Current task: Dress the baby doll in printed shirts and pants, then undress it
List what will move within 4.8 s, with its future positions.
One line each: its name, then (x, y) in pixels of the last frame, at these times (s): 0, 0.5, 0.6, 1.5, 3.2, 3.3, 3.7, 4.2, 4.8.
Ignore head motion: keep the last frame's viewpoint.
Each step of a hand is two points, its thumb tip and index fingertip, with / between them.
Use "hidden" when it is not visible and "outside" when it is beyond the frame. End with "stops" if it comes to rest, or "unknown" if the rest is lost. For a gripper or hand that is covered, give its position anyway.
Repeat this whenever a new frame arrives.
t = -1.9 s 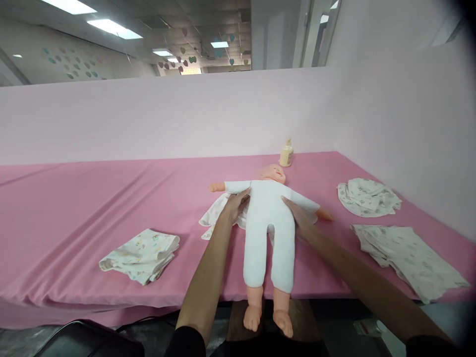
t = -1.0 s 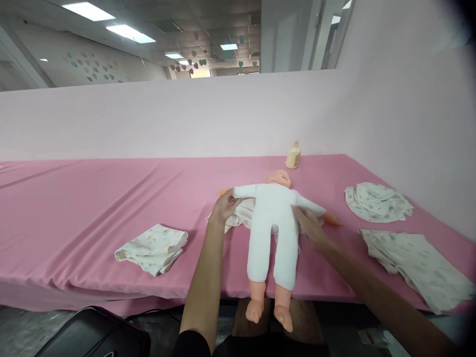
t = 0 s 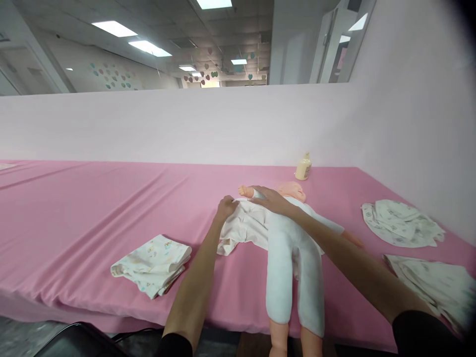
baby doll with white cloth body: (292, 234) (290, 237) (290, 237) (288, 234) (282, 223) stops
white printed baby shirt: (245, 226) (250, 229) (255, 230) (268, 208) hidden hidden hidden (351, 225) (347, 221)
left hand: (239, 203)/(234, 203) (244, 191)/(242, 189) (251, 193)/(249, 190) (272, 230)/(275, 218) (322, 213)/(320, 207) (322, 212)/(319, 206) (320, 209)/(316, 202) stops
right hand: (251, 199)/(247, 189) (246, 209)/(251, 202) (250, 211)/(250, 207) (276, 192)/(272, 194) unknown

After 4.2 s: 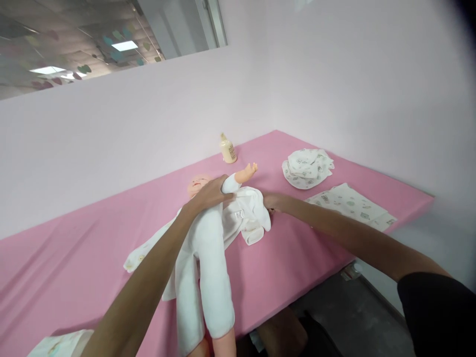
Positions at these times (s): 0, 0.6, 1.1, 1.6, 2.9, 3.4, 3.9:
baby doll with white cloth body: (202, 233) (203, 232) (206, 230) (207, 231) (212, 228) (216, 227) (206, 235)
white printed baby shirt: (242, 212) (239, 210) (239, 213) (241, 210) (244, 207) (241, 211) (226, 210)
left hand: (233, 195)/(230, 189) (235, 195)/(232, 188) (247, 191)/(244, 182) (248, 182)/(240, 185) (242, 201)/(240, 195) (226, 201)/(228, 200) (181, 248)/(173, 245)
right hand: (254, 212)/(261, 208) (245, 177)/(247, 178) (238, 190)/(239, 189) (240, 184)/(242, 185) (237, 174)/(247, 175) (221, 194)/(225, 189) (245, 218)/(248, 220)

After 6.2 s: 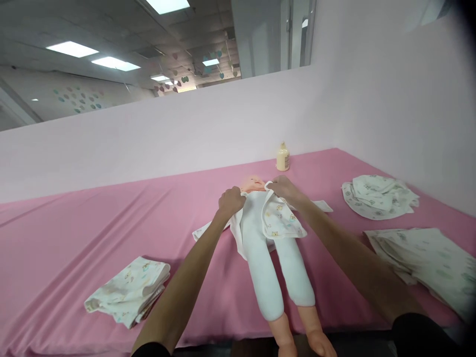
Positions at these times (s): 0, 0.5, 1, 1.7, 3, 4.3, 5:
left hand: (242, 199)/(240, 199) (245, 187)/(239, 196) (243, 191)/(239, 197) (246, 191)/(238, 195) (252, 193)/(251, 199) (247, 192)/(246, 198) (253, 192)/(253, 193)
right hand: (270, 189)/(278, 188) (271, 186)/(277, 185) (273, 185)/(278, 185) (271, 185)/(277, 186) (270, 185)/(276, 187) (268, 185)/(275, 188) (261, 190)/(269, 193)

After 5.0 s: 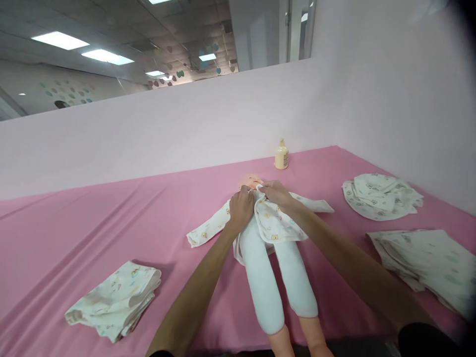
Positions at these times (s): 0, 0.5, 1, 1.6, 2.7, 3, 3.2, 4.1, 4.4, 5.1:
white printed baby shirt: (271, 218) (270, 219) (268, 220) (261, 217) (260, 218) (265, 219) (268, 220) (280, 219) stops
left hand: (250, 191)/(251, 192) (252, 193)/(253, 193) (250, 192)/(253, 194) (248, 192)/(249, 197) (248, 191)/(249, 198) (250, 194)/(253, 198) (254, 207)/(249, 201) (243, 201)/(246, 204) (250, 201)/(254, 204) (254, 204)/(259, 207)

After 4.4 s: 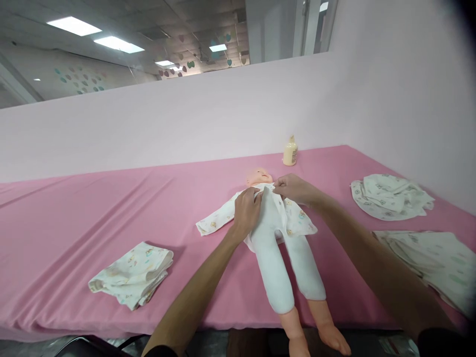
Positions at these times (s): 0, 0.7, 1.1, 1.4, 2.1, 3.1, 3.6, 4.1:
white printed baby shirt: (289, 210) (287, 213) (286, 213) (277, 213) (272, 213) (265, 201) (265, 198) (266, 197)
left hand: (260, 192)/(263, 196) (263, 196)/(268, 199) (262, 196)/(263, 203) (261, 193)/(264, 201) (260, 191)/(260, 195) (255, 207)/(248, 214) (244, 210)/(248, 210) (264, 211)/(265, 214)
right hand: (277, 195)/(283, 195) (275, 197)/(277, 199) (270, 194)/(273, 201) (263, 188)/(265, 195) (260, 191)/(257, 194) (266, 212)/(265, 198) (284, 223)/(278, 223) (290, 215)/(299, 226)

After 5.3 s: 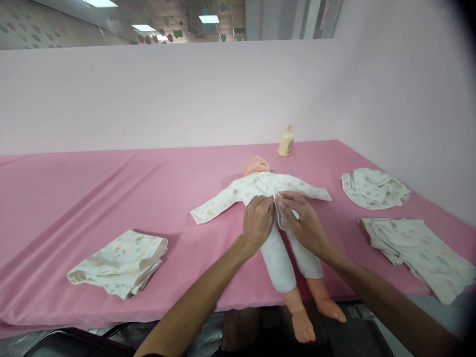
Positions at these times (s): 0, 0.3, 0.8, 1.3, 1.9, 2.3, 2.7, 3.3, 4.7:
white printed baby shirt: (268, 186) (268, 186) (268, 185) (268, 185) (269, 186) (269, 186) (269, 185) (270, 186) (272, 199)
left hand: (269, 204)/(273, 213) (271, 202)/(269, 213) (271, 201)/(271, 211) (268, 197)/(271, 207) (282, 204)/(265, 213) (271, 205)/(268, 215) (271, 201)/(270, 211) (272, 200)/(272, 208) (247, 234)/(247, 217)
right hand: (282, 205)/(272, 201) (282, 209)/(270, 195) (280, 212)/(267, 196) (281, 213)/(265, 197) (285, 216)/(280, 186) (287, 217)/(281, 188) (287, 215)/(272, 194) (286, 207)/(274, 198) (317, 216)/(313, 221)

